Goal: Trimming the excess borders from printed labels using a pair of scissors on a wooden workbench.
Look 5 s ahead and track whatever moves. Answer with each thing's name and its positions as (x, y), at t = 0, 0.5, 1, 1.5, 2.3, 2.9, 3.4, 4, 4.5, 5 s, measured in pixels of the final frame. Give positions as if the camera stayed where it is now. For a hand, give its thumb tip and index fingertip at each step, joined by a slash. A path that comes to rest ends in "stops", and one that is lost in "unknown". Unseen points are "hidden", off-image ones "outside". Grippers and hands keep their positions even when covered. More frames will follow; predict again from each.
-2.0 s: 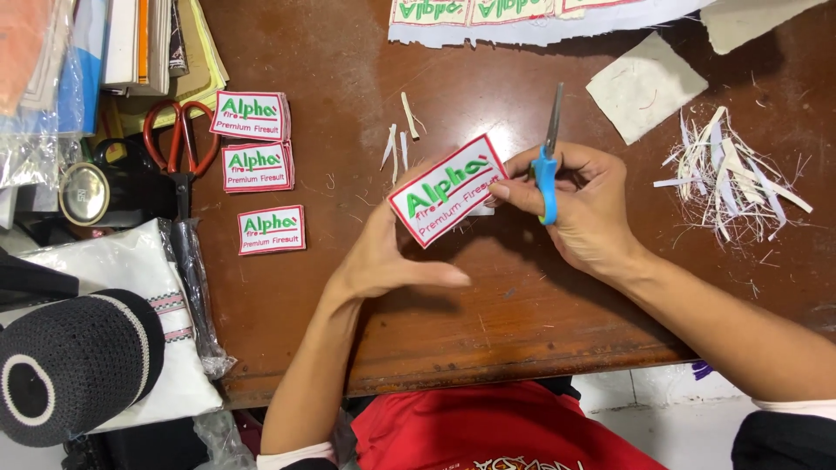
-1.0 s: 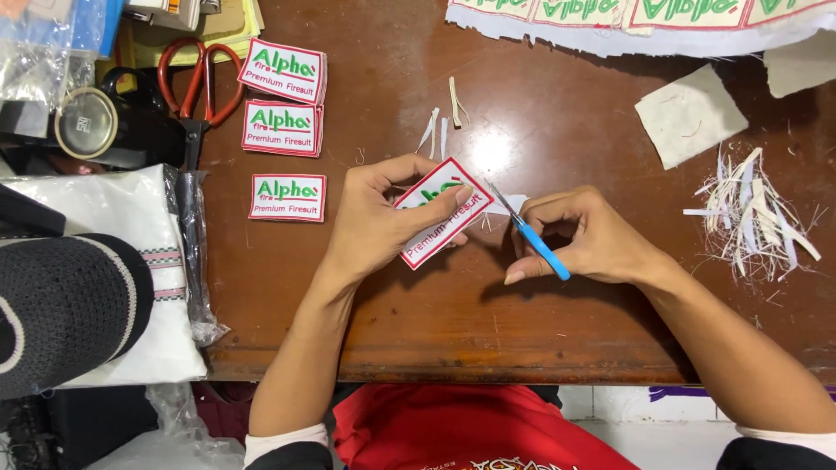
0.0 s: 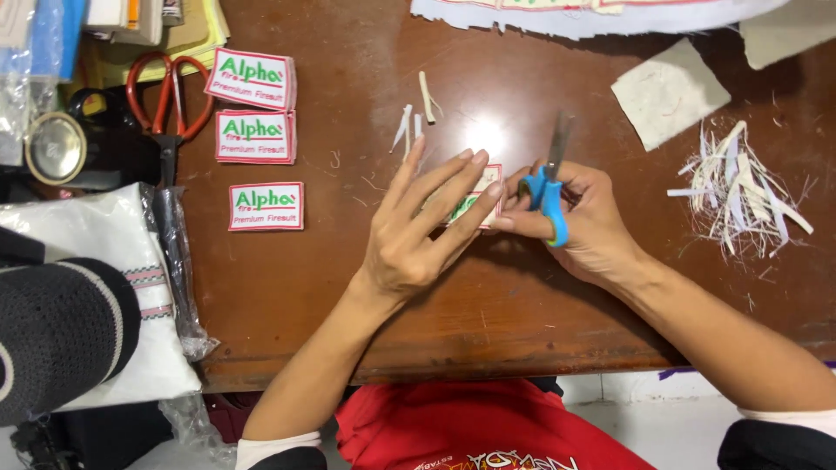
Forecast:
embroidered Alpha label with red border: (462, 197) (448, 226) (416, 212) (414, 210) (421, 216) (421, 218) (419, 215) (409, 209) (417, 212) (423, 216)
blue-handled scissors: (550, 180) (523, 207) (495, 219) (491, 226) (488, 222) stops
left hand: (488, 224)/(507, 191) (463, 231)/(463, 210) (437, 206)/(436, 191) (436, 200)/(431, 195) (444, 208)/(442, 199) (447, 210)/(443, 201) (441, 203)/(438, 195) (433, 196)/(426, 193) (441, 199)/(436, 194) (445, 207)/(440, 202)
right hand: (499, 223)/(520, 211) (483, 234)/(505, 219) (477, 272)/(504, 257) (479, 279)/(506, 264) (474, 271)/(511, 263) (474, 273)/(512, 263) (476, 274)/(512, 260) (473, 272)/(514, 259) stops

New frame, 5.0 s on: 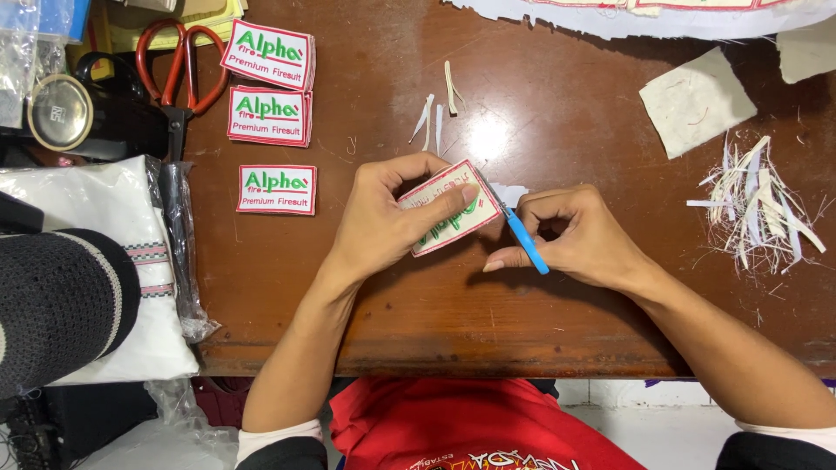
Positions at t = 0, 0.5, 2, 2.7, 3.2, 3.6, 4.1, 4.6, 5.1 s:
embroidered Alpha label with red border: (447, 208) (431, 194) (421, 192) (477, 202) (479, 208) (472, 198) (475, 203) (490, 181) (493, 209)
blue-handled scissors: (511, 217) (512, 219) (510, 221) (601, 172) (570, 193) (613, 144) (594, 152) (598, 168) (596, 162)
left hand: (471, 200)/(466, 195) (458, 178)/(450, 174) (448, 174)/(443, 168) (505, 230)/(510, 220) (509, 212)/(502, 168) (494, 189)/(495, 180) (494, 197)/(494, 186) (504, 209)/(519, 191) (519, 261)/(545, 242)
right hand: (490, 264)/(533, 258) (493, 270)/(535, 259) (494, 271)/(537, 265) (532, 216)/(554, 217) (517, 209)/(536, 200) (546, 160)/(569, 156) (524, 181)/(541, 172) (524, 210)/(558, 212) (534, 205)/(557, 205)

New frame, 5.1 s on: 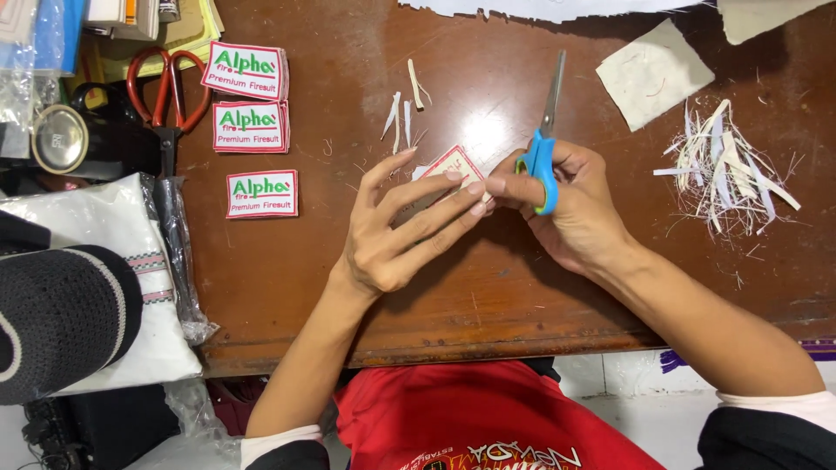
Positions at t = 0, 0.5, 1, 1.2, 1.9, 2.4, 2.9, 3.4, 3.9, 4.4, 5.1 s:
embroidered Alpha label with red border: (447, 191) (438, 209) (427, 203) (404, 175) (439, 220) (380, 222) (372, 234) (387, 235) (396, 241) (397, 242) (389, 244)
blue-handled scissors: (543, 140) (569, 118) (537, 162) (526, 160) (542, 194) (480, 238) (472, 286) (465, 297) (469, 304) stops
left hand: (464, 233)/(490, 215) (453, 243)/(480, 227) (448, 235)/(471, 218) (416, 213)/(439, 187) (434, 255)/(357, 181) (424, 223)/(409, 210) (421, 236)/(405, 219) (435, 252)/(410, 229) (446, 260)/(424, 235) (448, 260)/(425, 236) (435, 258)/(431, 247)
right hand: (491, 185)/(514, 184) (507, 162)/(525, 157) (496, 188)/(527, 181) (532, 187)/(557, 177) (484, 235)/(521, 218) (439, 260)/(482, 264) (444, 324)/(479, 316) (436, 331)/(468, 324) (440, 332)/(471, 329) (445, 329)/(477, 329) (429, 343)/(480, 331)

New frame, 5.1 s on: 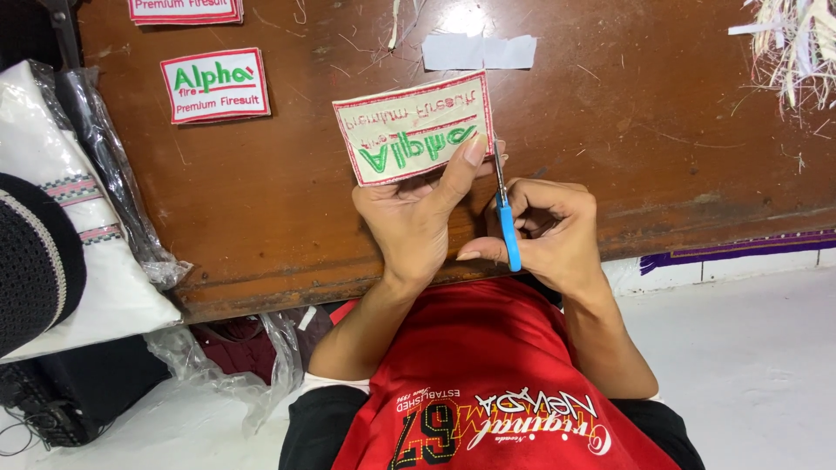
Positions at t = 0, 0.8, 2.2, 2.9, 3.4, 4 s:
embroidered Alpha label with red border: (415, 128) (417, 126) (427, 129) (425, 129) (428, 129) (510, 109)
blue-handled scissors: (504, 208) (504, 207) (505, 196) (504, 193) (538, 171) (638, 132)
left hand: (480, 142)/(472, 129) (479, 146)/(469, 127) (486, 149)/(475, 127) (483, 147)/(476, 130) (487, 151)/(470, 124) (521, 182)/(515, 154)
right hand: (464, 257)/(523, 238) (463, 259)/(521, 238) (463, 249)/(523, 231) (463, 245)/(523, 228) (482, 204)/(508, 213) (543, 144)/(580, 138)

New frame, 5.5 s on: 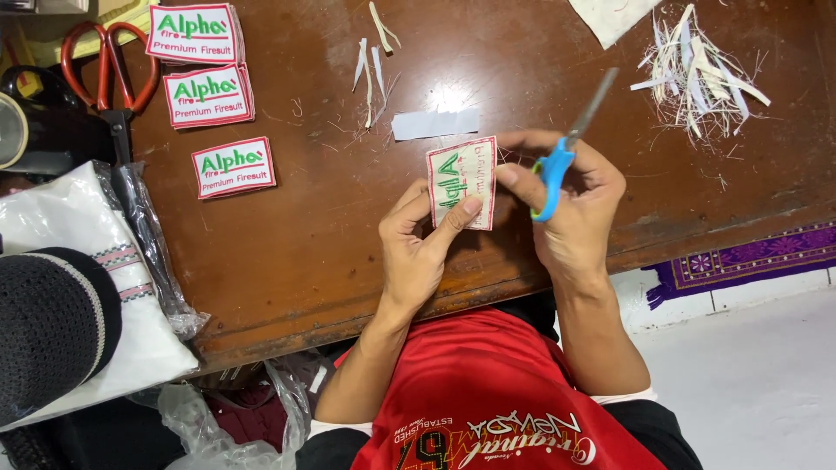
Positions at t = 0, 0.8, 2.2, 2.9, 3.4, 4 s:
embroidered Alpha label with red border: (462, 184) (467, 186) (444, 201) (462, 191) (422, 183) (474, 228)
blue-handled scissors: (566, 148) (618, 122) (553, 204) (550, 202) (505, 257) (558, 230)
left hand: (480, 200)/(478, 193) (483, 203)/(481, 196) (458, 196)/(455, 178) (489, 207)/(479, 202) (455, 200)/(441, 192) (484, 224)/(489, 210)
right hand: (478, 167)/(507, 142) (539, 119)/(554, 117) (495, 221)/(512, 218) (486, 205)/(509, 207) (479, 297)/(508, 289) (502, 252)/(533, 247)

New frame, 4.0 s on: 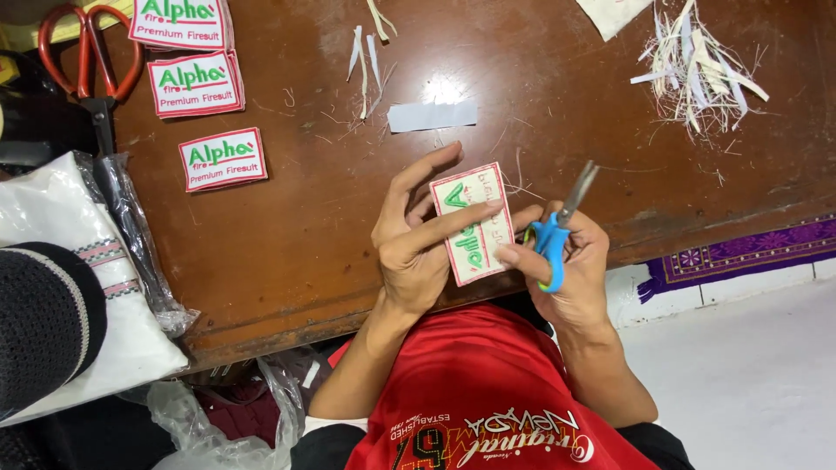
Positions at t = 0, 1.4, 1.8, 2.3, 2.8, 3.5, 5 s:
embroidered Alpha label with red border: (473, 223) (425, 188) (420, 188) (421, 190) (426, 191) (434, 196) (431, 200)
blue-handled scissors: (558, 226) (496, 272) (532, 260) (508, 270) (492, 280) stops
left hand: (483, 220)/(489, 205) (464, 225)/(444, 196) (456, 226)/(438, 198) (458, 230)/(440, 203) (460, 235)/(443, 205) (471, 242)/(455, 208) (475, 254)/(458, 223)
right hand: (500, 248)/(532, 243) (455, 315)/(479, 295) (516, 325)/(475, 290) (463, 327)/(476, 303) (455, 338)/(476, 315) (457, 327)/(489, 315) (453, 328)/(487, 316)

